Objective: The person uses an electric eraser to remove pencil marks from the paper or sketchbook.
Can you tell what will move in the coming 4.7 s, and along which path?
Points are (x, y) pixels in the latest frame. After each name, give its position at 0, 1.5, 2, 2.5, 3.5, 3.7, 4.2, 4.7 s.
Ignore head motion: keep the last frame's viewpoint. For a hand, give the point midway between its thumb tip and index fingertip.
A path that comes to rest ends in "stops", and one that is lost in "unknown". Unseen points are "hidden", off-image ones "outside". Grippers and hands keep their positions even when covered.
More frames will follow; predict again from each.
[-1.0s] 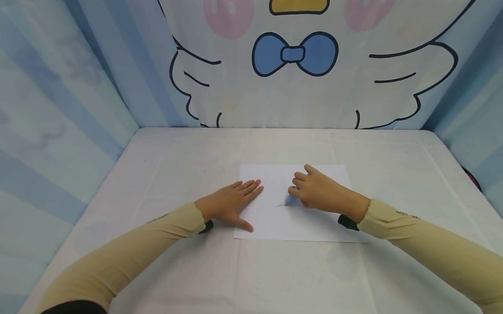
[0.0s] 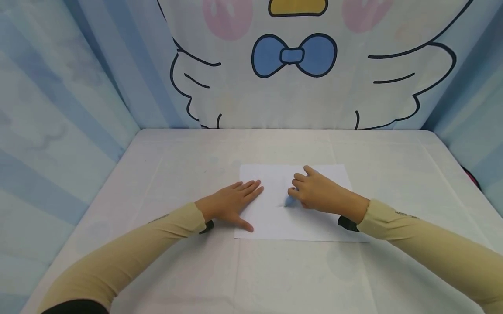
light blue electric eraser: (290, 200) (289, 198) (289, 198) (288, 197) (280, 202) stops
right hand: (298, 193) (297, 193) (297, 193) (295, 194) (288, 194) (288, 194) (291, 194) (293, 194)

